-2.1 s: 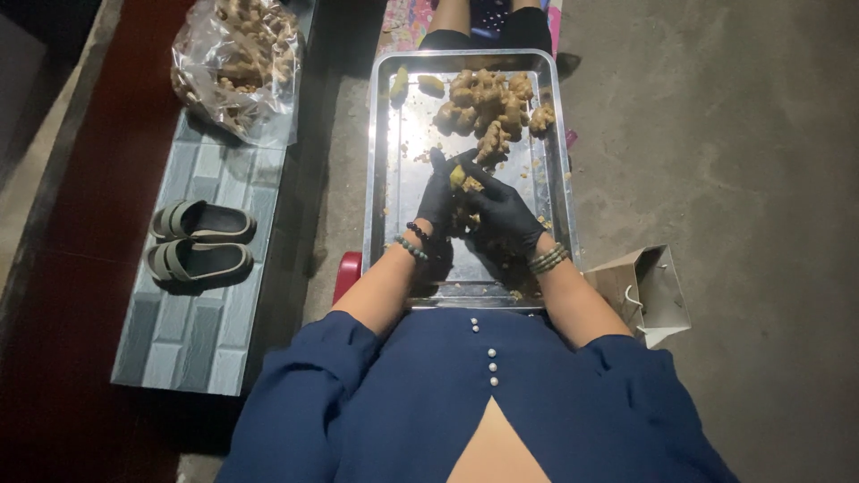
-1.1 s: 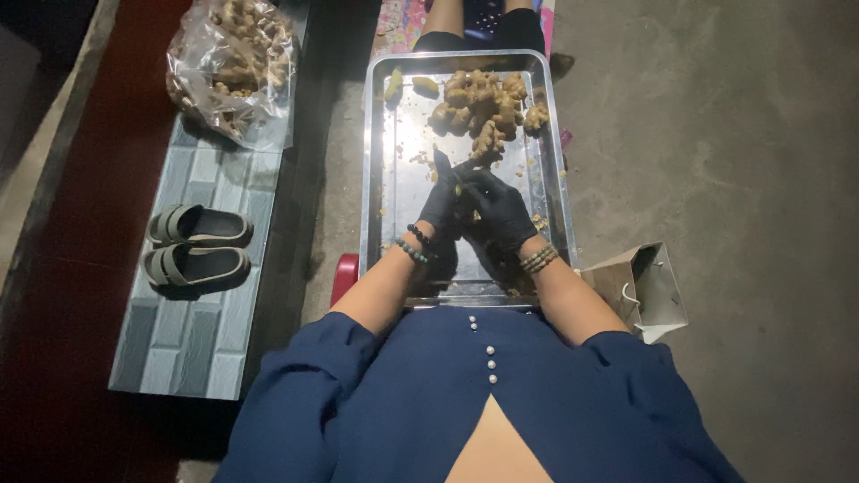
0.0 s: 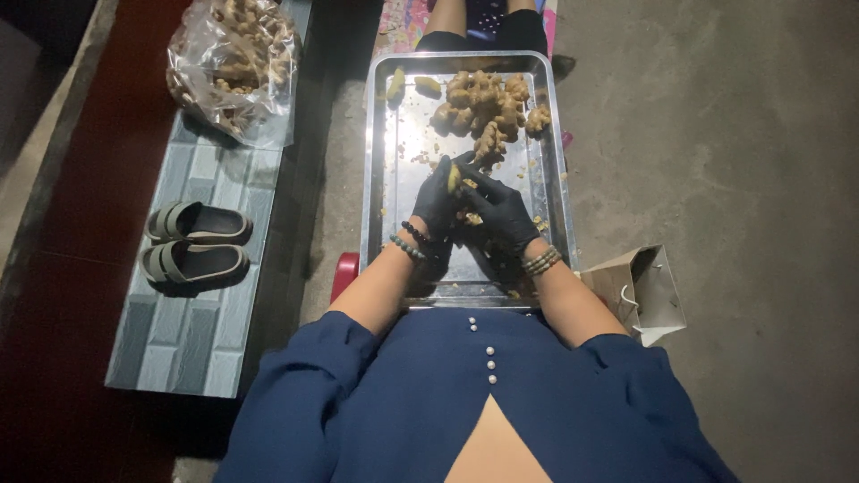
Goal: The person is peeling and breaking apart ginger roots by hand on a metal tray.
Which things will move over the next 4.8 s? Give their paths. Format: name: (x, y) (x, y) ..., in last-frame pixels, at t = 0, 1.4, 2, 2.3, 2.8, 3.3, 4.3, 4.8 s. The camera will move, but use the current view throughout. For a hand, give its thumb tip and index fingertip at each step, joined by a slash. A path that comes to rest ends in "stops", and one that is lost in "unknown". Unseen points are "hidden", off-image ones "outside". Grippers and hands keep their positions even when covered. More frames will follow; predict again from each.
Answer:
small partly peeled ginger piece: (454, 178) (453, 172) (459, 180) (464, 178) (471, 195) (459, 183) (462, 185) (455, 181)
left hand: (444, 151)/(464, 156) (459, 168)/(470, 152) (464, 167)/(473, 152) (456, 166)/(476, 167) (466, 178)/(478, 183) (467, 170)/(473, 172) (454, 164)/(473, 171) (466, 177)/(448, 150)
right hand: (458, 191)/(462, 170) (462, 196)/(467, 169) (467, 183)/(468, 176) (485, 178)/(485, 164) (475, 200)/(477, 187) (497, 179)/(495, 166) (479, 190)/(476, 179) (461, 194)/(465, 176)

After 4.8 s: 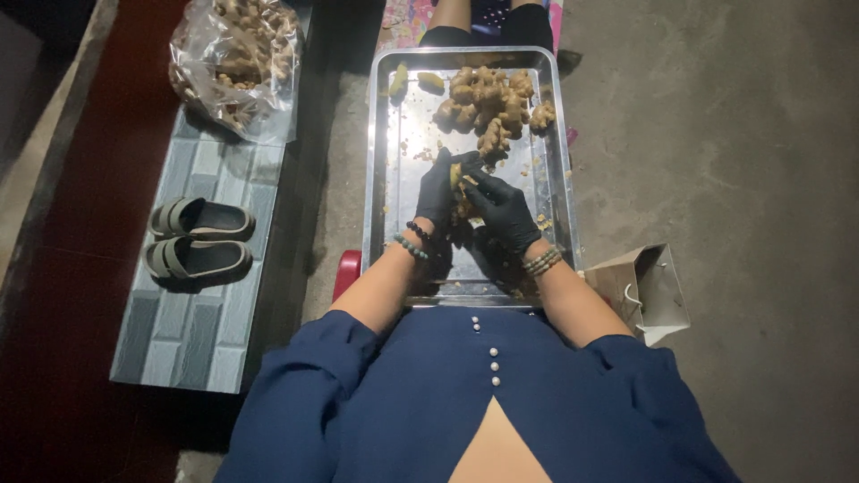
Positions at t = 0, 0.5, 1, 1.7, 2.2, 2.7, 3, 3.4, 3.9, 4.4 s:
left hand: (467, 172)/(448, 144) (448, 157)/(466, 164) (465, 165)/(454, 146) (466, 166)/(469, 150) (462, 186)/(459, 157) (471, 177)/(464, 158) (459, 181)/(458, 156) (466, 159)/(469, 146) (467, 171)/(480, 157) (481, 193)/(475, 159)
right hand: (461, 190)/(464, 171) (468, 189)/(467, 178) (465, 190)/(468, 172) (465, 187)/(469, 165) (473, 180)/(473, 169) (467, 186)/(471, 169) (473, 182)/(473, 172) (492, 174)/(491, 160) (469, 185)/(477, 161) (483, 179)/(483, 164)

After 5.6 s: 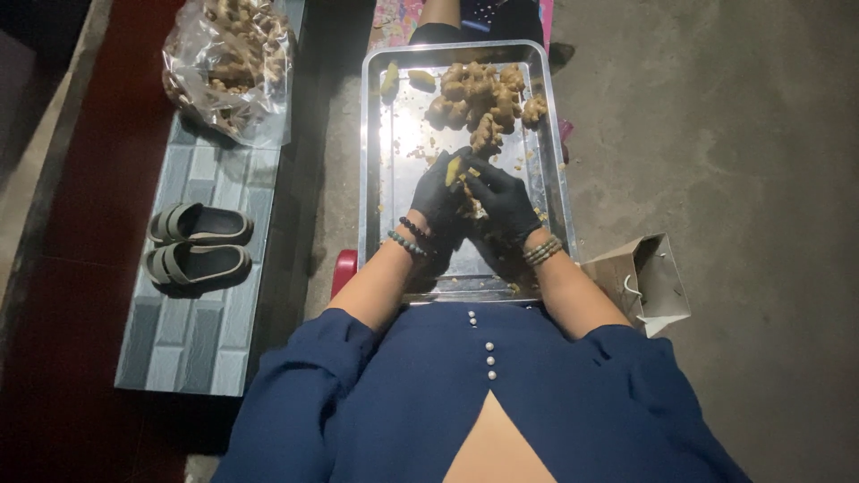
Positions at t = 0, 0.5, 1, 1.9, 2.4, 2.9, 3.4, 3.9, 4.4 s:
left hand: (442, 155)/(466, 150) (471, 192)/(461, 153) (452, 155)/(457, 157) (447, 149)/(444, 135) (461, 151)/(464, 150) (460, 170)/(457, 149) (458, 158)/(462, 147) (461, 151)/(455, 138) (454, 149)/(456, 139)

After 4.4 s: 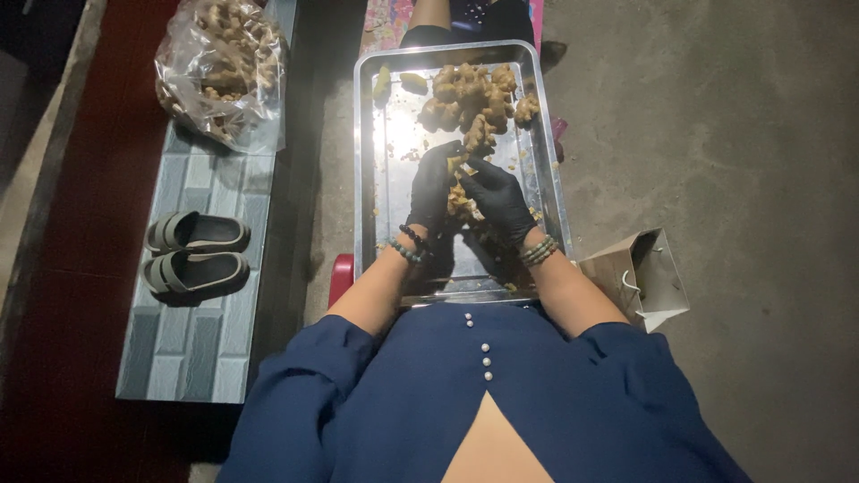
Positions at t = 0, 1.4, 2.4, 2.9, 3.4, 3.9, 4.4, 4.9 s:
left hand: (448, 153)/(450, 143) (452, 160)/(449, 146) (452, 166)/(449, 147) (456, 172)/(447, 148) (458, 170)/(462, 148) (459, 158)/(464, 143) (459, 171)/(459, 148) (461, 183)/(456, 145)
right hand: (461, 177)/(468, 157) (462, 177)/(467, 149) (460, 182)/(467, 157) (460, 174)/(464, 154) (481, 172)/(478, 148) (472, 169)/(471, 147) (479, 173)/(476, 147) (466, 181)/(471, 152)

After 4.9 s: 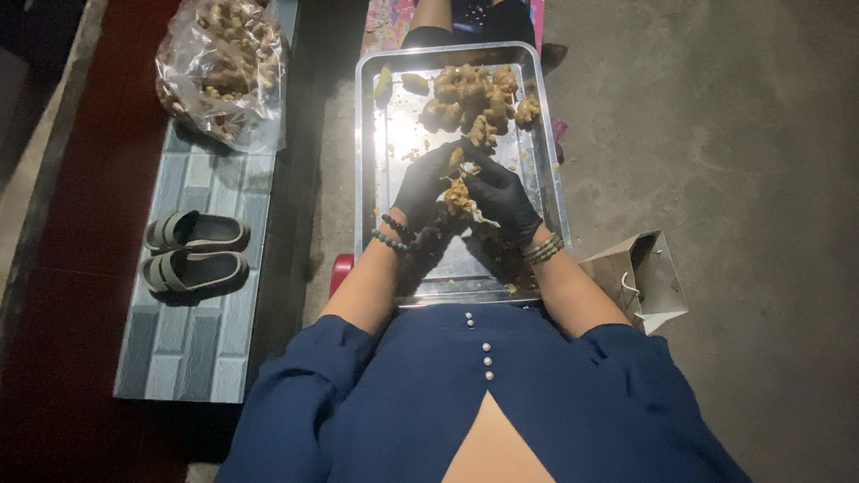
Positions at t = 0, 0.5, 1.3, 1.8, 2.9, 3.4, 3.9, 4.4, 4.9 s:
left hand: (461, 184)/(456, 145) (458, 189)/(448, 148) (454, 176)/(442, 143) (463, 192)/(455, 153) (463, 183)/(454, 148) (447, 155)/(449, 153) (445, 159)/(449, 157) (450, 160)/(447, 146) (456, 181)/(453, 152)

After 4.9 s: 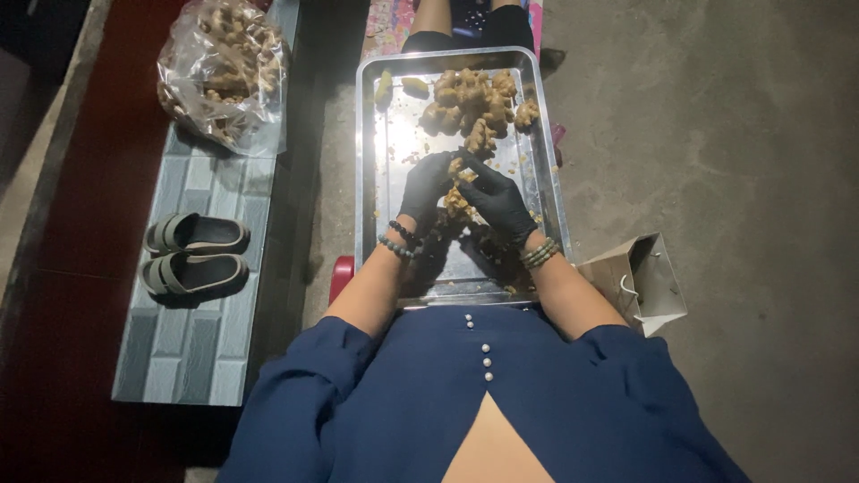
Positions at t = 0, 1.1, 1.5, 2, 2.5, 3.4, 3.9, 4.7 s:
left hand: (456, 186)/(453, 158) (458, 187)/(451, 161) (460, 174)/(453, 155) (446, 155)/(448, 153) (451, 150)/(454, 145) (451, 159)/(451, 148) stops
right hand: (458, 185)/(467, 154) (462, 177)/(468, 157) (466, 180)/(469, 161) (460, 185)/(468, 158) (472, 175)/(474, 155) (480, 174)/(478, 158) (462, 186)/(471, 156) (459, 184)/(466, 160)

